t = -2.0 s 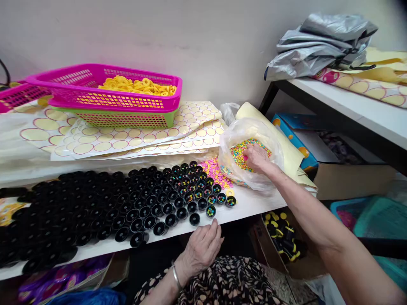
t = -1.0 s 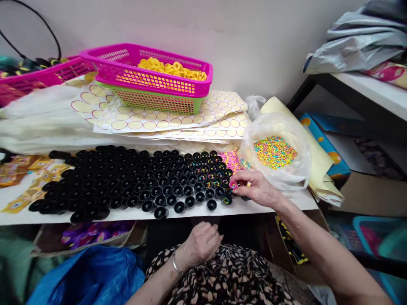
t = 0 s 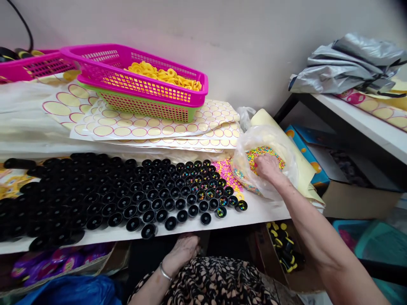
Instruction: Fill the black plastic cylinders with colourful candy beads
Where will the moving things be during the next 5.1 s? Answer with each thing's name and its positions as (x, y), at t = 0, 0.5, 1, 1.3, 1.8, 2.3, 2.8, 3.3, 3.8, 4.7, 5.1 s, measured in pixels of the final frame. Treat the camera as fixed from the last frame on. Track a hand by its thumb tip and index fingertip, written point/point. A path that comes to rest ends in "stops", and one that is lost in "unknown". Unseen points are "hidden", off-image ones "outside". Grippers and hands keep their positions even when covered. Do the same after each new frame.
small pink plastic scoop: (256, 166) (257, 164) (221, 201) (233, 189) (251, 171) (253, 164) (228, 202) (246, 180) (257, 165) (241, 181) (252, 165)
right hand: (259, 167)/(255, 168) (258, 167)/(258, 163) (224, 201)/(221, 206) (223, 201)/(221, 206) (249, 174)/(247, 173) (253, 169)/(252, 168) (230, 207)/(229, 203) (213, 223)/(212, 224) (258, 169)/(254, 170) (243, 185)/(242, 179) (256, 167)/(255, 168)

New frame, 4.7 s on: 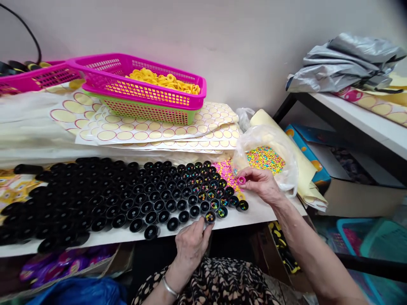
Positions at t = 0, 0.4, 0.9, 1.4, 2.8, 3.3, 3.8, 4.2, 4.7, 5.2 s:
small pink plastic scoop: (241, 180) (252, 165) (252, 170) hidden (257, 166) (254, 160) (255, 162) (213, 199) (239, 179) (256, 166)
right hand: (243, 184)/(242, 178) (256, 167)/(255, 168) (249, 176)/(249, 170) (212, 206)/(212, 209) (254, 172)/(255, 166) (252, 164)/(250, 163) (254, 165)/(255, 162) (215, 201)/(213, 201) (201, 216)/(201, 216) (256, 168)/(253, 169)

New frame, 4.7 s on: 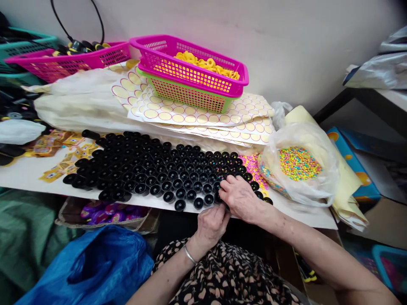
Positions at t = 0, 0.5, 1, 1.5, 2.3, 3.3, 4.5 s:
small pink plastic scoop: (268, 173) (286, 164) (284, 159) (245, 178) (225, 182) hidden (292, 160)
right hand: (225, 200)/(225, 200) (286, 167)/(282, 167) (282, 162)/(283, 160) (245, 184)/(244, 179) (228, 183)/(224, 186) (224, 174)/(221, 176) (289, 163)/(289, 160)

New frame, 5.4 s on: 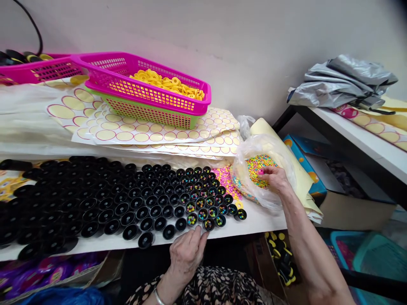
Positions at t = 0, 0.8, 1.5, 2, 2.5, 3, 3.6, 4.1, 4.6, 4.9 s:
small pink plastic scoop: (261, 173) (196, 204) (189, 194) (222, 180) (248, 169) (251, 169) (214, 185) (187, 197) (191, 194) (186, 196)
right hand: (257, 174)/(259, 173) (197, 203)/(194, 208) (192, 196)/(190, 200) (189, 200)/(189, 203) (246, 171)/(243, 172) (247, 174)/(247, 174) (215, 191)/(214, 187) (192, 197)/(191, 201) stops

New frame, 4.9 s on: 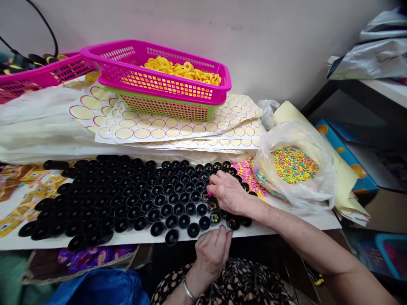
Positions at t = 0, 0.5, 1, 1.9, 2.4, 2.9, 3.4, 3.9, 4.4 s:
small pink plastic scoop: (209, 193) (293, 157) (304, 172) (289, 165) (283, 165) (287, 170) (230, 193) (219, 192) (221, 188)
right hand: (214, 195)/(213, 197) (287, 158)/(285, 158) (305, 211)/(303, 206) (289, 168)/(283, 168) (278, 170)/(274, 171) (280, 175)/(282, 170) (229, 197)/(228, 191) (221, 194)/(220, 196) (220, 191)/(218, 191)

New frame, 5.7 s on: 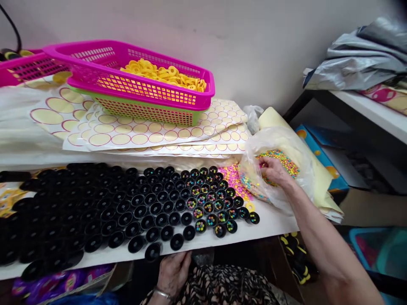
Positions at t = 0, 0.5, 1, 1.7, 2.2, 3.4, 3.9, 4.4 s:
small pink plastic scoop: (262, 164) (266, 167) (195, 178) (227, 169) (248, 162) (233, 162) (260, 165) hidden
right hand: (257, 170)/(256, 168) (261, 172)/(264, 163) (196, 183)/(193, 182) (186, 189)/(184, 191) (260, 162)/(261, 159) (233, 165)/(230, 166) (265, 168)/(259, 168) (270, 165)/(264, 165)

